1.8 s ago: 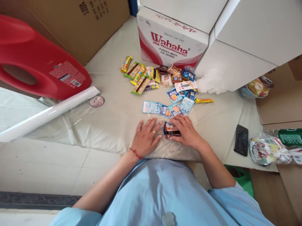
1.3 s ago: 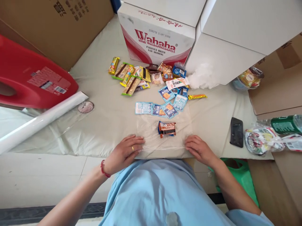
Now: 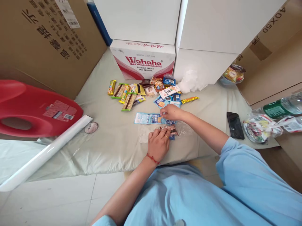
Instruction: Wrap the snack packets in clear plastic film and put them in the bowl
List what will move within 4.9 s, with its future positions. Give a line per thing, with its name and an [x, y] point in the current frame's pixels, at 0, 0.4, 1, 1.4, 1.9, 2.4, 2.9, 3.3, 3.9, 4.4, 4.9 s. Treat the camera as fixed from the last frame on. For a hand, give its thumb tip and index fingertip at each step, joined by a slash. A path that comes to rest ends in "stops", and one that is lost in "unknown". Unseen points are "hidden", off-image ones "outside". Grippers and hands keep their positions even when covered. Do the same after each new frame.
blue and orange snack packet: [171, 132] [165, 133] [161, 134] [164, 131] [162, 131] [155, 131] [155, 134] [168, 122] [204, 92] stops
clear plastic film sheet: [165, 129] [164, 132] [161, 134] [169, 130] [169, 132] [155, 131] [155, 134] [168, 122] [204, 92] stops
left hand: [168, 137]/[171, 130] [166, 139]/[169, 134] [145, 134]/[142, 132] [165, 137]/[168, 135] [167, 142]/[172, 135] [162, 148]/[171, 140] [151, 138]/[155, 136] [150, 140]/[153, 138] [137, 149]/[140, 145] [136, 150]/[136, 158] [131, 151]/[131, 149]
right hand: [163, 116]/[162, 116] [171, 136]/[165, 135] [164, 141]/[157, 140] [164, 142]/[157, 137] [180, 131]/[180, 128] [159, 129]/[157, 131] [156, 141]/[152, 132] [173, 126]/[169, 119] [210, 92]/[207, 92] [192, 84]/[191, 85] [194, 88]/[194, 90]

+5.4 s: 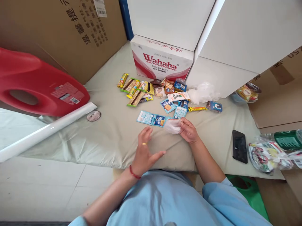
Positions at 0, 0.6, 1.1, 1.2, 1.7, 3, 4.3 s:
clear plastic film sheet: [173, 126] [165, 124] [163, 124] [162, 126] [168, 129] [170, 131] [163, 135]
left hand: [164, 149]/[153, 130] [158, 123]/[155, 127] [163, 130]/[158, 125] [166, 133]/[161, 124] [159, 127]/[158, 129] [161, 128]/[157, 129] [140, 138]/[130, 139]
right hand: [180, 123]/[180, 125] [180, 121]/[180, 124] [169, 132]/[167, 134] [168, 134]/[168, 135] [184, 120]/[181, 121] [182, 122]/[179, 125] [184, 118]/[180, 124]

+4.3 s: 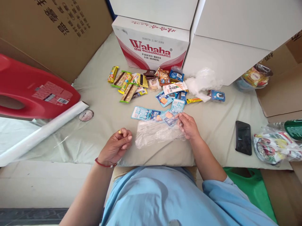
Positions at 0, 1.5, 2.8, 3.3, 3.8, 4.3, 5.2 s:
clear plastic film sheet: [158, 132] [166, 120] [154, 136] [151, 141] [159, 138] [160, 140] [157, 142]
left hand: [132, 136]/[123, 138] [156, 130]/[157, 133] [146, 149]/[147, 140] [124, 157]/[115, 167] [145, 143]/[148, 131] [146, 145]/[147, 131] [136, 140]/[139, 126]
right hand: [179, 113]/[176, 118] [161, 131]/[163, 132] [168, 127]/[172, 130] [175, 131]/[180, 132] [185, 125]/[189, 123] [177, 137]/[186, 128] [177, 117]/[179, 114]

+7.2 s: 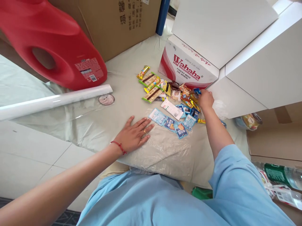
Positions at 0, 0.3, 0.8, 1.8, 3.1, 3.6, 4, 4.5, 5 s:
clear plastic film sheet: [165, 149] [165, 149] [165, 149] [165, 149] [161, 146] [161, 140] [163, 140] [158, 143] [159, 145]
dark blue cookie packet: [197, 92] [194, 94] [177, 106] stops
yellow snack packet: hidden hidden [194, 97] [162, 146] [165, 149] [165, 149] [164, 147] [158, 144] [158, 144]
left hand: [149, 136]/[155, 126] [149, 135]/[155, 126] [149, 135]/[154, 126] [149, 135]/[155, 125] [136, 143]/[137, 144] [129, 141]/[134, 133] [156, 149]/[162, 144] [153, 148]/[155, 148] [148, 135]/[143, 133]
right hand: [199, 95]/[198, 92] [195, 93]/[193, 93] [195, 99]/[195, 94] [163, 151]/[160, 140] [186, 152]/[182, 152] [182, 126]/[180, 124] [171, 125]/[169, 124] [161, 153]/[155, 148] [160, 155]/[151, 147]

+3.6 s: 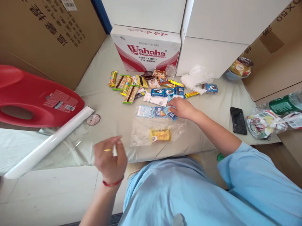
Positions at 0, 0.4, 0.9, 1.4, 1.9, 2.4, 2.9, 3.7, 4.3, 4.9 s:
clear plastic film sheet: [159, 130] [160, 128] [155, 133] [156, 134] [165, 131] [165, 134] [149, 132] [199, 106] [209, 95] [209, 95]
yellow snack packet: [160, 135] [161, 134] [154, 133] [154, 134] [161, 131] [158, 132] [148, 132] [199, 106] [209, 95] [209, 95]
left hand: [121, 143]/[123, 135] [155, 139]/[160, 132] [152, 139]/[155, 139] [142, 131]/[138, 131] [155, 133]/[161, 131] [159, 143]/[164, 132] [158, 144]/[163, 137] [135, 145]/[138, 143] [136, 145]/[139, 143] [147, 140]/[141, 151]
right hand: [169, 109]/[168, 107] [161, 113]/[159, 112] [161, 140]/[154, 139] [160, 142]/[151, 139] [168, 147]/[156, 142] [178, 134]/[180, 130] [152, 125]/[152, 127] [204, 106]/[207, 102] [218, 86]/[217, 83] [186, 106]/[188, 107]

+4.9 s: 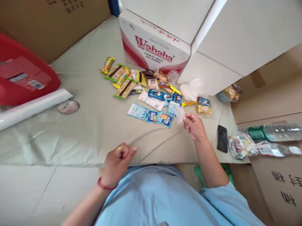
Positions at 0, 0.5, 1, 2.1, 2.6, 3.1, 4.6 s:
clear plastic film sheet: [180, 114] [153, 129] [154, 130] [151, 132] [150, 135] [155, 132] [150, 142]
left hand: [134, 146]/[124, 158] [144, 134]/[141, 137] [145, 141]/[150, 139] [134, 136]/[134, 140] [133, 141]/[126, 138] [153, 136]/[151, 137] [138, 138]/[138, 139]
right hand: [183, 117]/[184, 119] [169, 130]/[169, 133] [155, 131]/[154, 136] [163, 141]/[165, 143] [158, 139]/[160, 141] [162, 141]/[161, 144] [166, 126]/[162, 132]

